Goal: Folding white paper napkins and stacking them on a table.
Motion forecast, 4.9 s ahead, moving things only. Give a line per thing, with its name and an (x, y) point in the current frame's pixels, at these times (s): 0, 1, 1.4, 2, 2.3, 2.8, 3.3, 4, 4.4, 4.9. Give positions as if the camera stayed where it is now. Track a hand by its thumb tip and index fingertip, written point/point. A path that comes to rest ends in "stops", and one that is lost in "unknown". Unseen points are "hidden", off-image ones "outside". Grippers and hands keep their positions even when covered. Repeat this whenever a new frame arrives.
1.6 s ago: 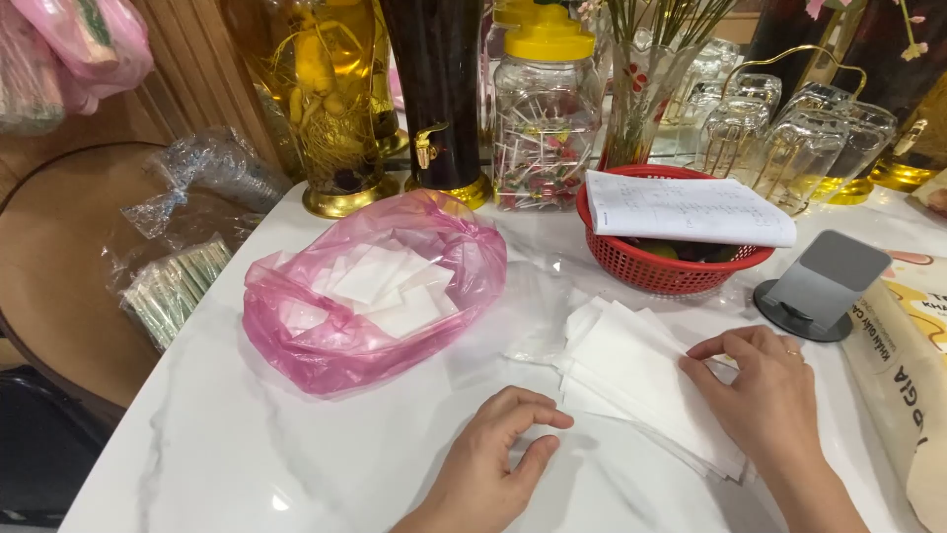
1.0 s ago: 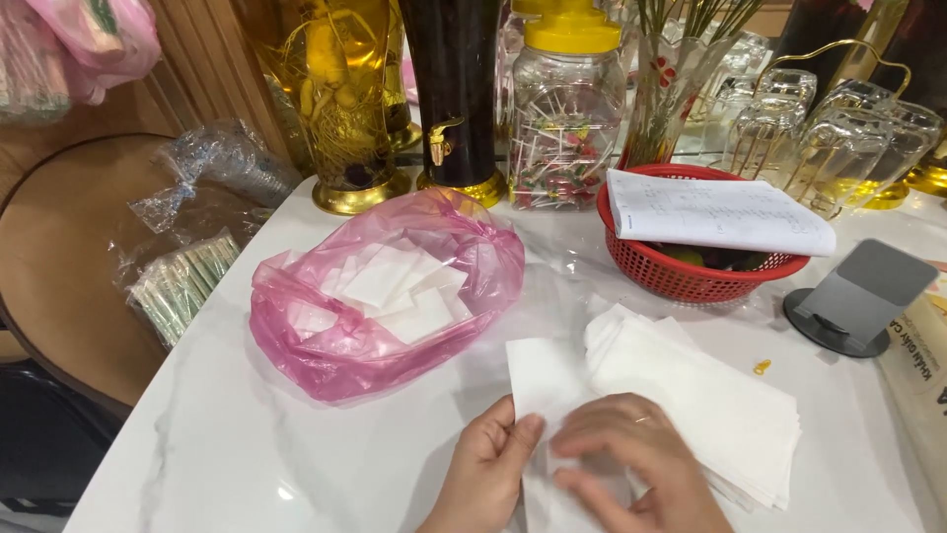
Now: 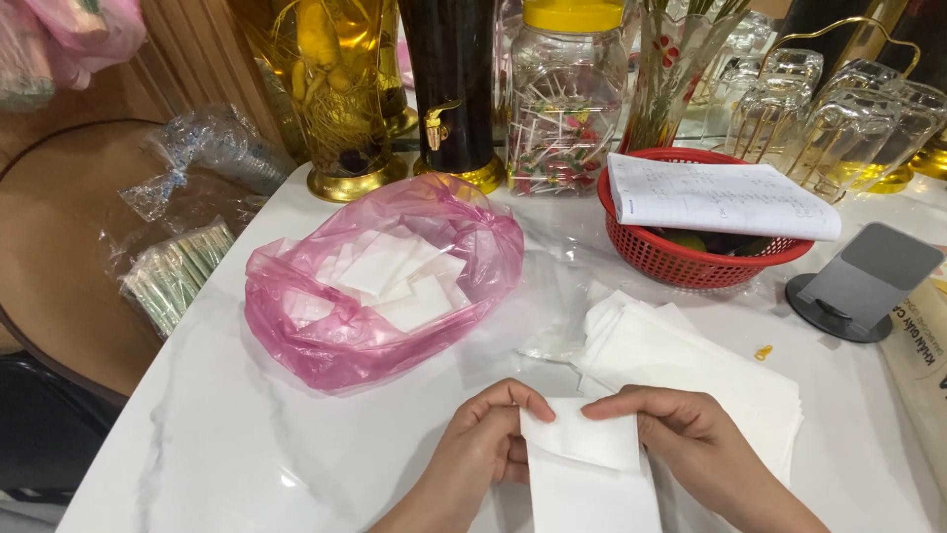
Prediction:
white paper napkin: (587, 463) (587, 458) (586, 437) (581, 441) (585, 452) (602, 469) (602, 466) (571, 412) (568, 422) (597, 442)
left hand: (519, 423)/(544, 422) (550, 438)/(571, 416) (558, 435)/(570, 410) (556, 437)/(529, 338) (524, 420)/(567, 404) (525, 432)/(563, 448) (572, 453)/(574, 443) (554, 431)/(559, 394) (546, 423)/(552, 418) (579, 447)/(583, 416)
right hand: (635, 420)/(587, 416) (652, 402)/(605, 403) (612, 407)/(602, 407) (601, 432)/(587, 399) (615, 440)/(590, 351) (639, 414)/(610, 430) (646, 412)/(625, 429) (596, 433)/(580, 395) (603, 420)/(583, 409) (580, 438)/(567, 409)

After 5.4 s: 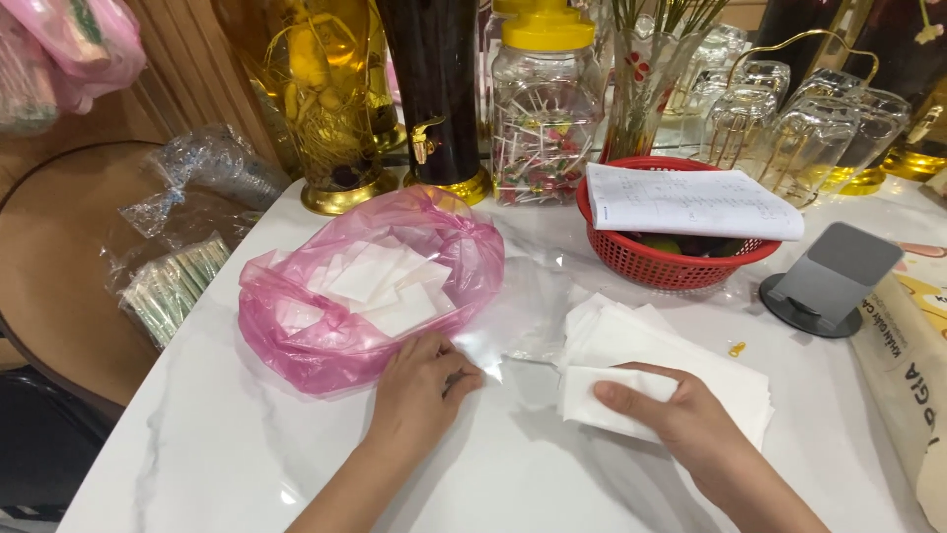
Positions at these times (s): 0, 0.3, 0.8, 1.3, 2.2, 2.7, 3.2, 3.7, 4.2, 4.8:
white paper napkin: (614, 401) (604, 420) (567, 454) (573, 429) (605, 410) (590, 424) (591, 430) (577, 429) (559, 476) (536, 506)
small clear plastic sleeve: (481, 352) (483, 363) (526, 440) (512, 409) (541, 432) (536, 438) (543, 442) (567, 441) (554, 482) (536, 508)
left hand: (478, 379)/(470, 378) (485, 388)/(478, 371) (537, 425)/(536, 437) (516, 381)/(533, 386) (542, 422)/(544, 410) (543, 415)/(554, 412) (541, 421)/(556, 421) (553, 446)/(549, 396) (559, 473)/(565, 480) (568, 494)/(569, 497)
right hand: (596, 386)/(585, 381) (584, 406)/(576, 402) (558, 458)/(536, 448) (562, 429)/(544, 416) (587, 410)/(578, 392) (571, 422)/(554, 420) (567, 423)/(577, 441) (597, 408)/(599, 416) (578, 450)/(574, 473) (568, 484)/(547, 501)

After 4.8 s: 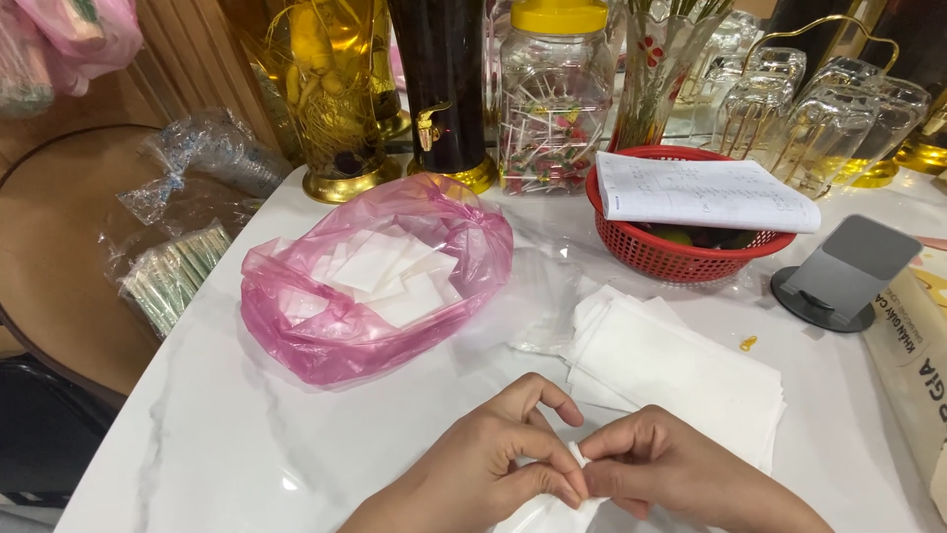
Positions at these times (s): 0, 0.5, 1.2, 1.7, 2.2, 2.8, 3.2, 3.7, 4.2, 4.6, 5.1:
white paper napkin: (550, 503) (564, 510) (550, 525) (539, 502) (562, 448) (446, 297) (404, 289) stops
white paper napkin: hidden hidden hidden hidden (669, 373) (669, 373) (669, 373) (664, 371) (570, 395) (555, 435) (572, 459)
small clear plastic sleeve: (550, 505) (564, 512) (553, 525) (542, 502) (559, 451) (446, 297) (404, 289) stops
left hand: (580, 490)/(582, 493) (584, 485)/(586, 497) (592, 507)/(587, 520) (568, 494)/(563, 390) (561, 455)/(562, 381) (430, 316)/(413, 296) (348, 294)/(341, 244) (547, 431)/(555, 397) (563, 421)/(559, 378) (536, 407)/(561, 407) (507, 404)/(531, 414)
right hand: (578, 478)/(556, 496) (588, 489)/(585, 516) (573, 526)/outside (577, 496)/(582, 486) (575, 393)/(566, 410) (694, 337)/(685, 328) (679, 364)/(698, 330) (676, 356)/(685, 338) (596, 382)/(604, 391) (581, 405)/(566, 392) (614, 402)/(574, 404)

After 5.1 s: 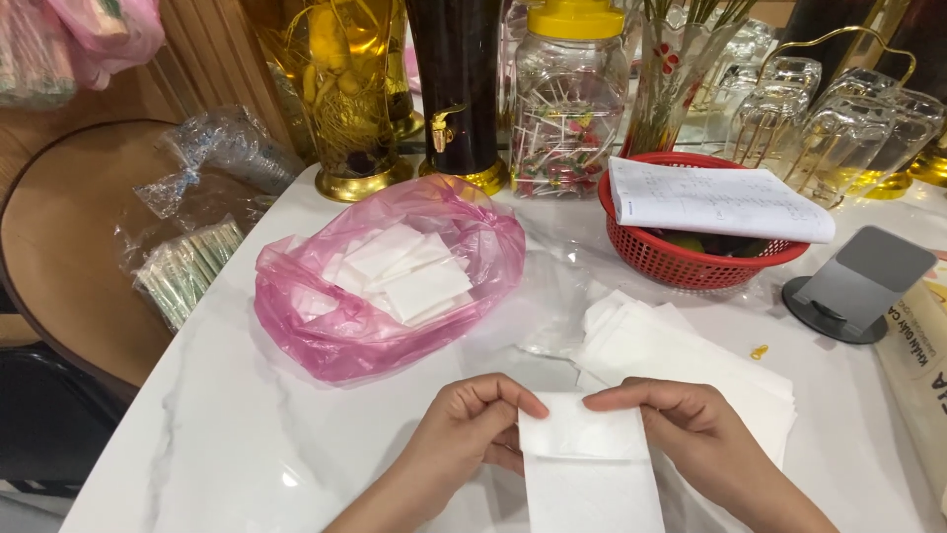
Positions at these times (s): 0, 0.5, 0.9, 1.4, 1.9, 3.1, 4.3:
white paper napkin: (589, 462) (583, 459) (585, 433) (570, 411) (564, 436) (587, 427) (622, 415)
left hand: (519, 406)/(543, 416) (548, 429)/(550, 406) (547, 422)/(569, 418) (545, 429)/(553, 394) (532, 413)/(536, 414) (560, 419)/(552, 379) (556, 400)/(588, 369)
right hand: (626, 406)/(586, 408) (641, 410)/(592, 413) (610, 400)/(590, 394) (594, 424)/(578, 388) (597, 411)/(584, 418) (576, 421)/(561, 402) (607, 411)/(585, 385)

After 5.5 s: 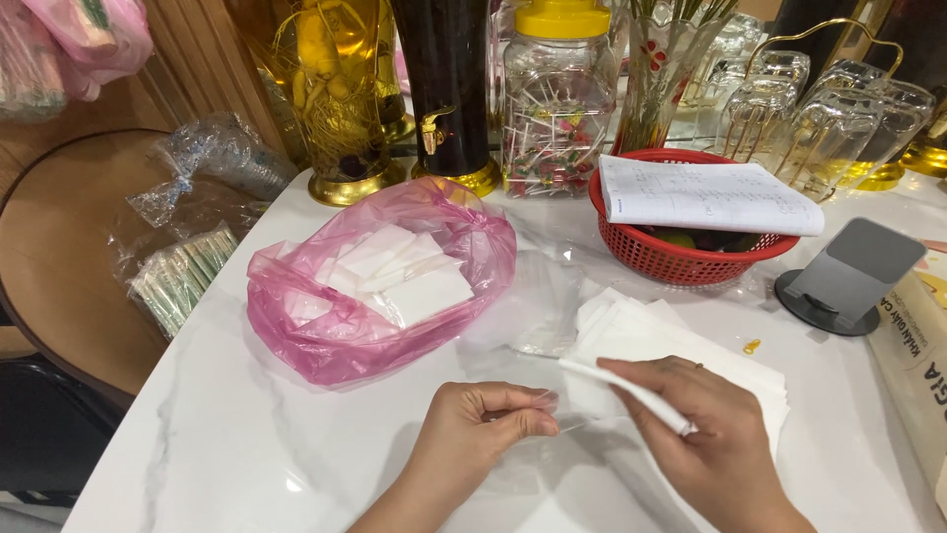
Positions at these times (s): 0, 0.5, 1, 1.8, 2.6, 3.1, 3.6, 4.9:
white paper napkin: (624, 392) (616, 419) (615, 423) (602, 438) (570, 491) (541, 518) (550, 455) (427, 295)
small clear plastic sleeve: (570, 419) (552, 432) (554, 435) (579, 452) (553, 500) (548, 518) (547, 458) (427, 295)
left hand: (554, 422)/(557, 415) (554, 413)/(561, 424) (553, 411)/(567, 422) (570, 438)/(574, 397) (577, 471)/(580, 484) (576, 485)/(584, 495) (547, 459)/(555, 391) (566, 418)/(569, 384)
right hand: (620, 395)/(605, 364) (591, 426)/(605, 444) (583, 418)/(585, 429) (603, 418)/(587, 420) (577, 464)/(603, 488) (564, 505)/(575, 525) (616, 382)/(591, 419) (684, 359)/(699, 360)

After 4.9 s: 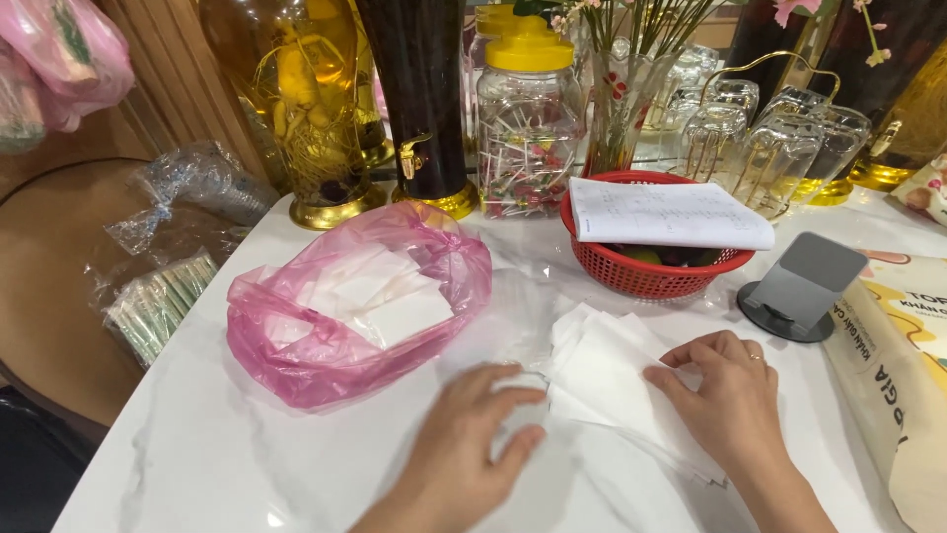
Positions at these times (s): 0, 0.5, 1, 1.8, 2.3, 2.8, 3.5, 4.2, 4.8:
white paper napkin: (644, 385) (525, 419) (553, 449) (549, 461) (539, 442) (537, 422) (534, 436) (553, 433) (617, 387)
left hand: (537, 431)/(540, 398) (494, 398)/(520, 395) (512, 425)/(516, 415) (518, 427)/(514, 373) (515, 420)/(534, 405) (518, 433)/(526, 407) (504, 421)/(510, 420) (531, 441)/(530, 410) (461, 362)/(463, 357)
right hand: (651, 370)/(665, 370) (529, 446)/(524, 421) (566, 416)/(548, 411) (602, 417)/(583, 430) (563, 420)/(559, 396) (561, 429)/(549, 404) (568, 418)/(553, 416) (560, 419)/(551, 374) (602, 375)/(606, 393)

